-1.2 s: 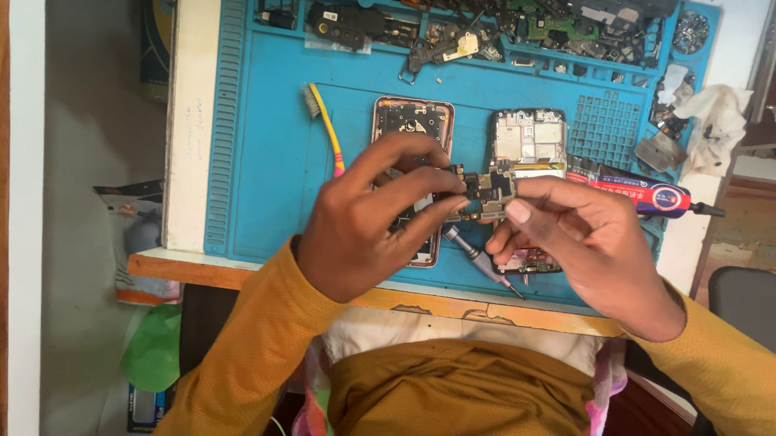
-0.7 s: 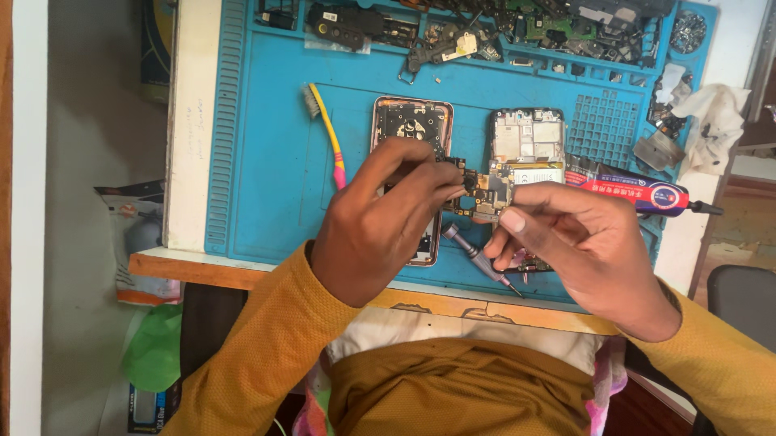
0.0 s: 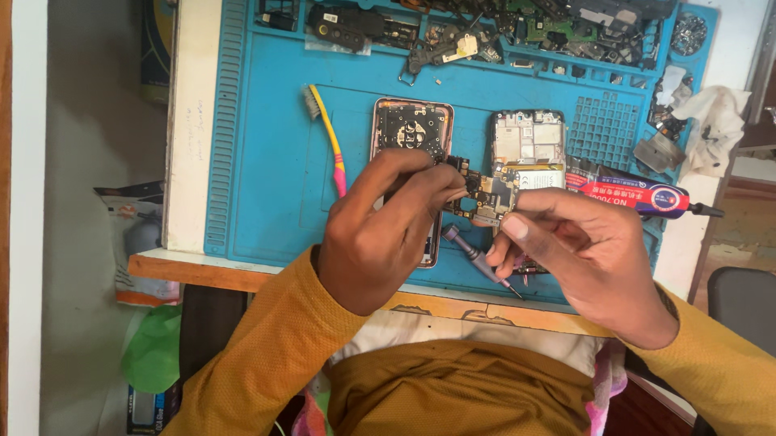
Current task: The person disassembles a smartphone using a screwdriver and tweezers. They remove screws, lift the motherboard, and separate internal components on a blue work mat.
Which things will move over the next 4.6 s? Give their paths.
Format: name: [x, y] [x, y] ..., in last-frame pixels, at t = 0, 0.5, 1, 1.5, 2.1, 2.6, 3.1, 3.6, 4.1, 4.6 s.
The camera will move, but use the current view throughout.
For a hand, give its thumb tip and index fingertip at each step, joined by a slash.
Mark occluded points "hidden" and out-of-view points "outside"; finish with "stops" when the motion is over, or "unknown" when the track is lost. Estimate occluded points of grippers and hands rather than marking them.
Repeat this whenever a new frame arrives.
phone motherboard: [480, 194] [483, 197] [480, 206] [481, 204] [515, 161] [519, 163] [482, 192] [283, 91] [314, 98] [438, 226]
yellow and pink toothbrush: [339, 172] [339, 172] [339, 172] [339, 172] [339, 172] [339, 172] [339, 172] [339, 172] [350, 187] [385, 201]
left hand: [444, 188]/[447, 167] [429, 211]/[455, 177] [425, 203]/[453, 164] [424, 207]/[458, 175] [414, 239]/[426, 238] [413, 253]/[425, 235] [496, 191]/[514, 149] [227, 73]/[265, 33] [265, 84]/[311, 79] [405, 185]/[445, 188]
right hand: [519, 229]/[500, 212] [518, 236]/[502, 221] [513, 246]/[496, 217] [515, 237]/[499, 209] [564, 193]/[541, 165] [570, 195]/[546, 171] [529, 212]/[508, 199] [430, 258]/[423, 237] [392, 250]/[419, 247] [439, 282]/[452, 284]

